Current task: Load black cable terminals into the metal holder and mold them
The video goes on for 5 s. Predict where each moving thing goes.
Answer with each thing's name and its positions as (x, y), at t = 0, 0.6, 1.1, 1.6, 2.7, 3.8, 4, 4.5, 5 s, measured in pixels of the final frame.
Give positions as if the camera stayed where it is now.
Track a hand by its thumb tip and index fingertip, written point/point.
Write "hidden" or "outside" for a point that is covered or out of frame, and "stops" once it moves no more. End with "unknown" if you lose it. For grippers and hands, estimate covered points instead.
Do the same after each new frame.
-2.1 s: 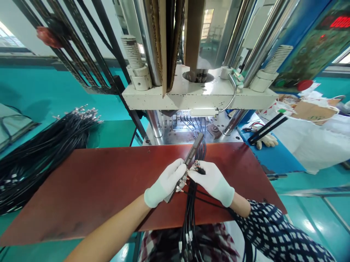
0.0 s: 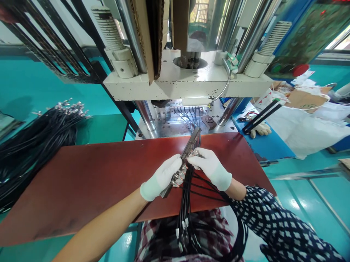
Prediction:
long metal holder bar: (183, 158) (184, 158) (183, 157) (182, 156) (183, 158) (184, 162) (184, 161) (184, 163) (185, 165)
left hand: (182, 159)/(184, 167) (183, 161)/(179, 170) (181, 158)/(181, 167) (181, 160)/(180, 168) (182, 162)/(181, 171) (184, 166)/(181, 174) (183, 165)/(182, 173) (184, 165)/(182, 174) (185, 166)/(182, 175)
right hand: (188, 158)/(195, 162) (189, 157)/(192, 163) (200, 150)/(199, 159) (192, 154)/(192, 155) (209, 150)/(203, 153) (225, 144)/(218, 143) (214, 161)/(212, 166) (205, 155)/(206, 162) (205, 154)/(207, 161)

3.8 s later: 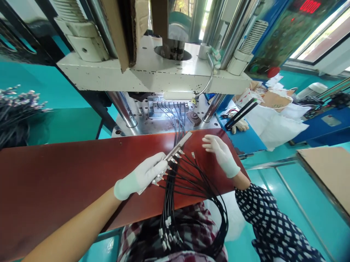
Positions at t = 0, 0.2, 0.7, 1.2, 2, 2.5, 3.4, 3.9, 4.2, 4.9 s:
long metal holder bar: (167, 159) (168, 158) (164, 161) (165, 163) (163, 163) (157, 162) (152, 162) (149, 163) (148, 162) (142, 165)
bunch of black cables with bare metal terminals: (212, 195) (213, 195) (207, 197) (210, 197) (207, 198) (208, 217) (201, 225) (199, 226) (198, 226) (195, 231)
right hand: (208, 139)/(202, 138) (197, 156)/(196, 161) (189, 150)/(190, 157) (189, 150)/(190, 156) (191, 150)/(191, 156) (180, 162)/(181, 165) (176, 166)/(177, 165) (173, 169)/(175, 170) (171, 169)/(176, 176) (168, 174)/(171, 180)

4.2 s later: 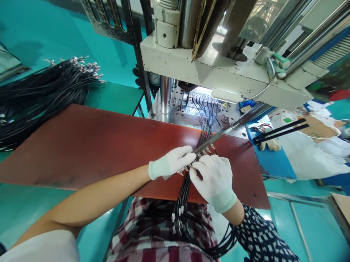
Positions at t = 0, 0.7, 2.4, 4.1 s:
long metal holder bar: (196, 151) (192, 152) (253, 159) (201, 149)
bunch of black cables with bare metal terminals: (230, 229) (225, 232) (250, 198) (238, 193)
bunch of black cables with molded ends: (186, 181) (186, 181) hidden (163, 177)
second metal holder bar: (205, 98) (205, 98) (205, 98) (199, 120)
right hand: (195, 165)/(198, 172) (191, 168)/(193, 175) (262, 165)/(253, 161) (196, 123)/(202, 122)

